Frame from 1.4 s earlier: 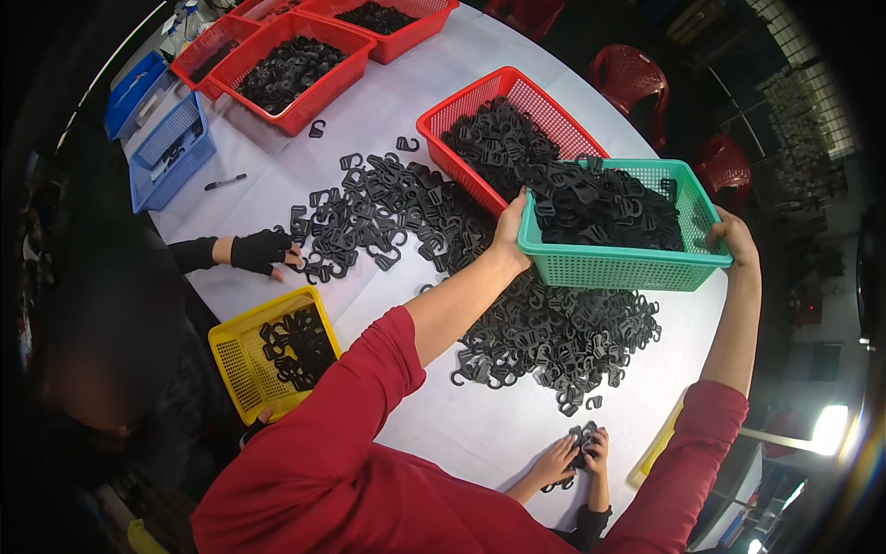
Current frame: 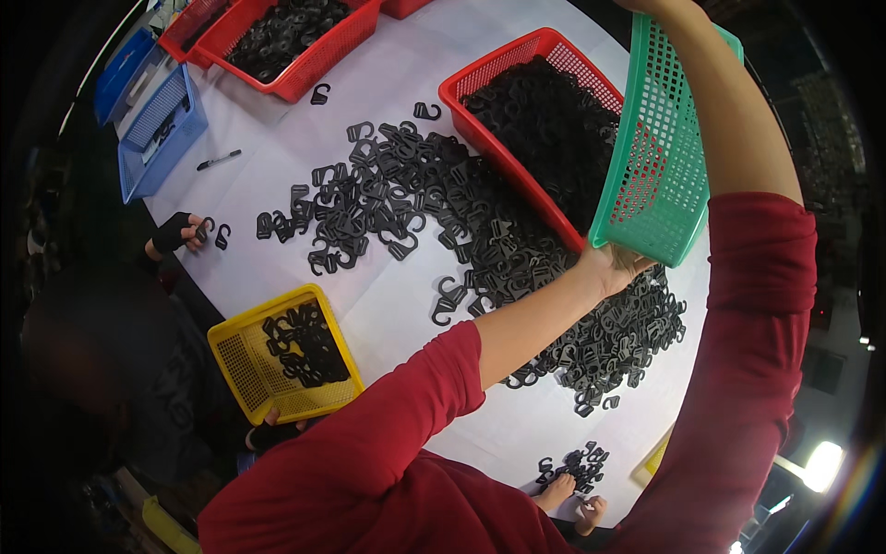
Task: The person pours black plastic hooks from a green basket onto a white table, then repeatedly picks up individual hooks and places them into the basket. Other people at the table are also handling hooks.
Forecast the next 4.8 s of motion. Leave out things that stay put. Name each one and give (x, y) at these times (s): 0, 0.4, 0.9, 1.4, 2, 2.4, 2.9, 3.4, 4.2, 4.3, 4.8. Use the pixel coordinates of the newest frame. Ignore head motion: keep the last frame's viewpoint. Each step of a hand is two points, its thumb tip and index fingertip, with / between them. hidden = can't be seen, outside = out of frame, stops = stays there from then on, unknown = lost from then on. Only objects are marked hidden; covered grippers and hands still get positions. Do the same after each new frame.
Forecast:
green plastic basket: (664, 138) (715, 265) (681, 387) (587, 401) (506, 476) (374, 452) (376, 437) (380, 445) stops
left hand: (616, 206)/(639, 210) (586, 251)/(628, 254) (449, 429)/(466, 420) (446, 428)/(459, 408) (377, 428)/(401, 419) (345, 429)/(352, 414) (336, 412)/(324, 399) (497, 351)/(501, 332) (501, 347)/(499, 312) unknown
right hand: outside (841, 303)/(862, 245) (660, 454)/(668, 440) (590, 457)/(612, 447) (492, 542)/(520, 545) (426, 485)/(442, 483) (421, 460)/(439, 458) (589, 384)/(608, 381) (657, 336)/(661, 327) (652, 335)/(652, 325) (601, 356)/(617, 357)

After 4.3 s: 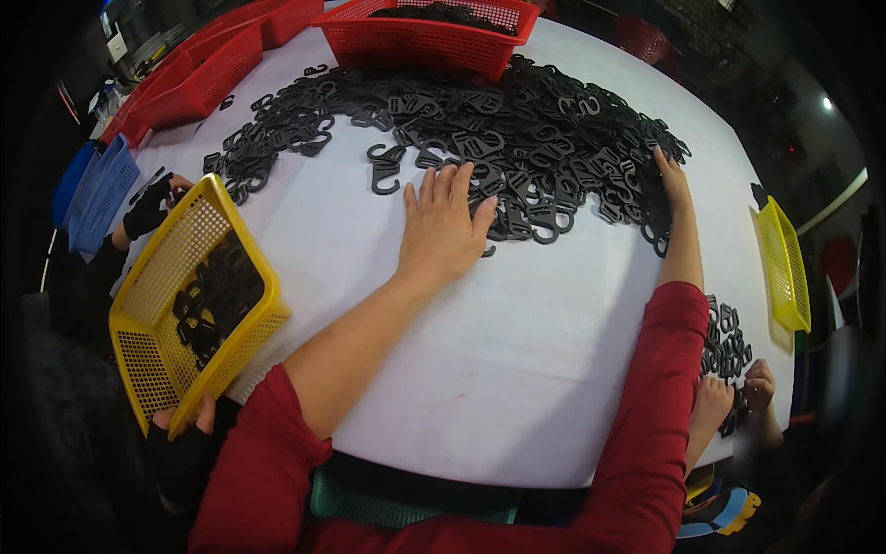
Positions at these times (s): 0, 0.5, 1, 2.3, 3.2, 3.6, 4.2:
right hand: (655, 145)/(650, 153) (625, 181)/(645, 186) (514, 70)/(516, 62) (534, 92)/(542, 85) (478, 186)/(494, 177) (459, 282)/(474, 261) (535, 331)/(527, 312)

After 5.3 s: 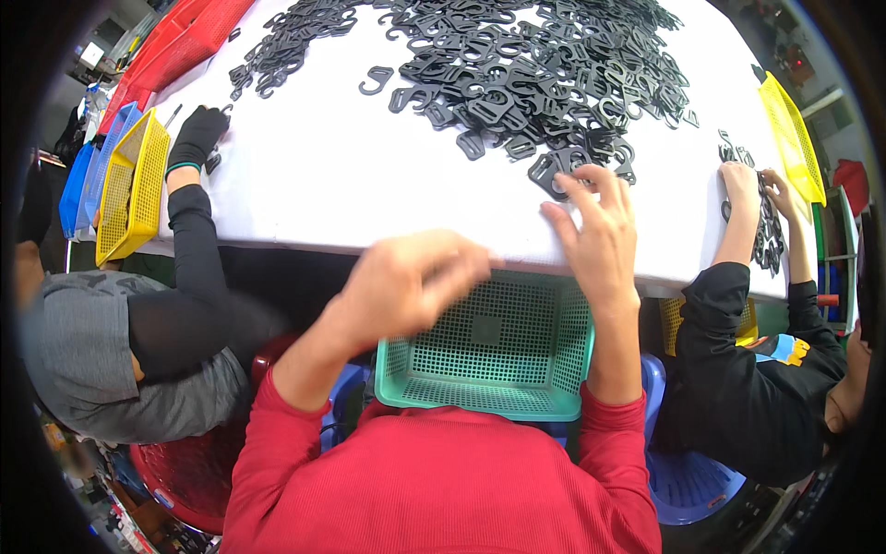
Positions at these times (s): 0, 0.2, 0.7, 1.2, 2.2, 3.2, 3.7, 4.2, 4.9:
black plastic hook: (554, 173) (536, 200) (551, 225) (551, 225) (551, 225) hidden hidden hidden hidden
black plastic hook: (475, 141) (510, 145) (496, 190) (490, 190) (490, 190) hidden hidden hidden hidden
black plastic hook: hidden hidden hidden (468, 144) (460, 179) hidden hidden hidden hidden
black plastic hook: hidden (581, 168) (581, 168) (581, 176) (576, 207) hidden hidden hidden hidden
black plastic hook: hidden hidden hidden hidden hidden hidden (534, 174) (563, 202) (527, 211)
black plastic hook: hidden hidden hidden hidden hidden hidden (492, 159) (492, 159) (434, 164)
left hand: (472, 270)/(482, 260) (496, 164)/(499, 138) (489, 164)/(492, 157) (442, 161)/(450, 137) (407, 196)/(436, 176) (489, 116)/(489, 73) (450, 221)/(460, 193) (468, 188)/(458, 154) (471, 147)/(475, 142)
right hand: (555, 207)/(563, 182) (541, 234)/(545, 217) (576, 203)/(583, 187) (592, 192)/(591, 165) (588, 212)/(589, 197) (518, 215)/(513, 189) (540, 200)/(547, 172) (547, 211)/(552, 182) (546, 190)/(549, 184)

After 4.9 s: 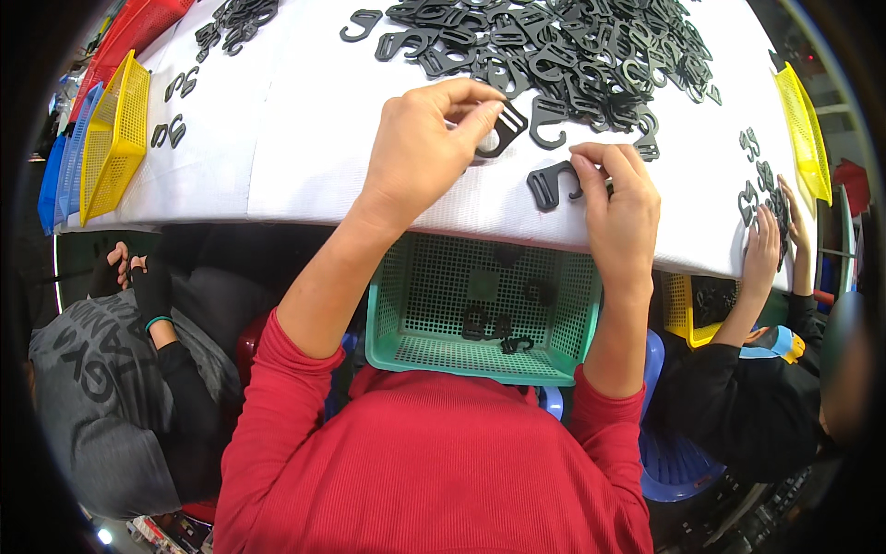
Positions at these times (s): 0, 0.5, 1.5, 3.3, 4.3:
black plastic hook: (554, 184) (546, 185) (522, 195) hidden hidden
black plastic hook: (498, 129) (434, 167) (484, 199) hidden hidden
black plastic hook: (446, 121) (398, 125) (449, 155) hidden hidden
black plastic hook: (548, 122) (542, 114) (536, 139) hidden hidden
black plastic hook: hidden hidden hidden (585, 104) (592, 190)
left hand: (494, 106)/(497, 98) (386, 101)/(387, 86) (395, 159)/(411, 128) (449, 157)/(454, 128) (448, 93)/(453, 79)
right hand: (576, 162)/(580, 155) (548, 140)/(552, 133) (458, 198)/(503, 128) (591, 119)/(593, 103) (578, 76)/(574, 66)

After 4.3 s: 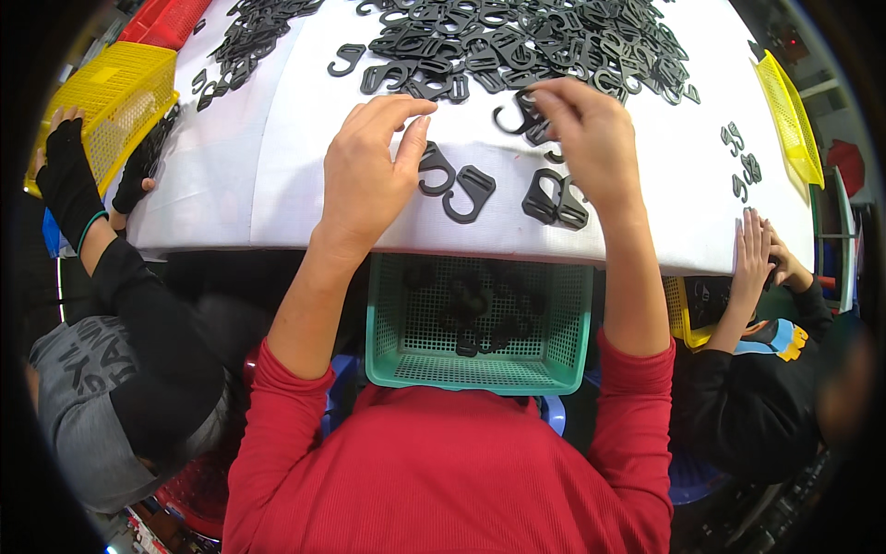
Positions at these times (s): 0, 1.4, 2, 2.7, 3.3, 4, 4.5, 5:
black plastic hook: (433, 168) (433, 168) (461, 229) hidden hidden hidden hidden hidden
black plastic hook: (469, 194) (469, 194) (487, 243) hidden hidden hidden hidden hidden
black plastic hook: (570, 205) (543, 200) (567, 243) hidden hidden hidden hidden hidden
black plastic hook: (526, 116) (471, 135) (419, 186) hidden hidden hidden hidden hidden
black plastic hook: hidden hidden hidden (562, 132) (485, 167) (470, 190) stops
black plastic hook: hidden hidden hidden hidden (492, 175) (521, 178) (521, 178) (565, 204)
black plastic hook: hidden hidden hidden hidden (513, 172) (512, 121) (567, 176) (602, 206)
left hand: (424, 124)/(429, 110) (381, 131)/(397, 113) (404, 165)/(425, 140) (464, 209)/(489, 185) (433, 132)/(449, 105) (478, 141)/(472, 93) (474, 173)/(479, 132) (554, 222)/(568, 185)
right hand: (548, 95)/(544, 85) (521, 221)/(541, 157) (459, 298)/(442, 255) (551, 120)/(560, 93) (523, 181)/(528, 149) (541, 106)/(537, 94) (575, 140)/(566, 132) (598, 175)/(594, 159)

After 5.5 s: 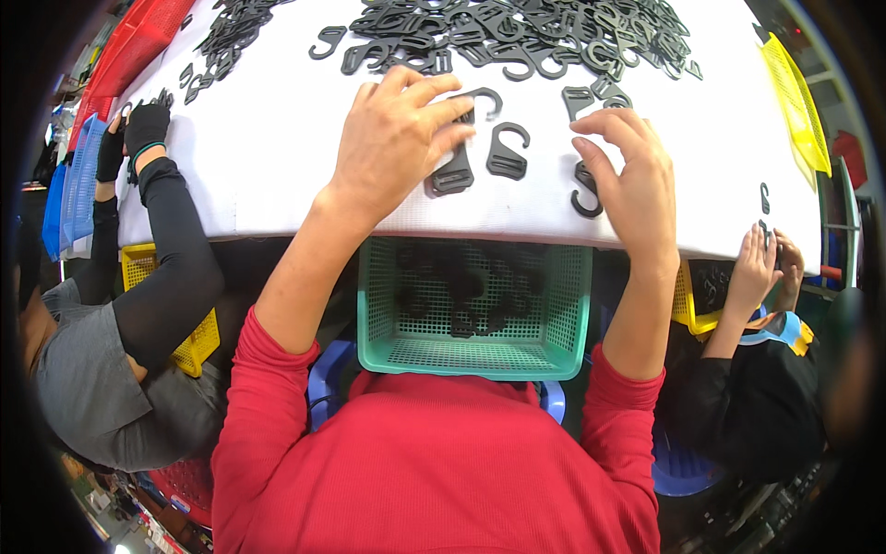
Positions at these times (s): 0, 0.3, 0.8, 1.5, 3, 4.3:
black plastic hook: (451, 169) (439, 162) (457, 188) (453, 186) hidden hidden
black plastic hook: (508, 151) (509, 137) (516, 150) (490, 131) hidden hidden
black plastic hook: (400, 138) (400, 138) (419, 150) (424, 156) hidden hidden
black plastic hook: hidden hidden hidden hidden (402, 140) (387, 159)
left hand: (454, 122)/(462, 95) (372, 116)/(381, 88) (400, 175)/(408, 151) (301, 134)/(318, 107) (366, 132)/(408, 121) (344, 125)/(374, 159)
right hand: (573, 147)/(575, 134) (468, 189)/(461, 160) (597, 183)/(600, 153) (426, 176)/(442, 113) (409, 148)/(407, 161) (418, 145)/(408, 149)

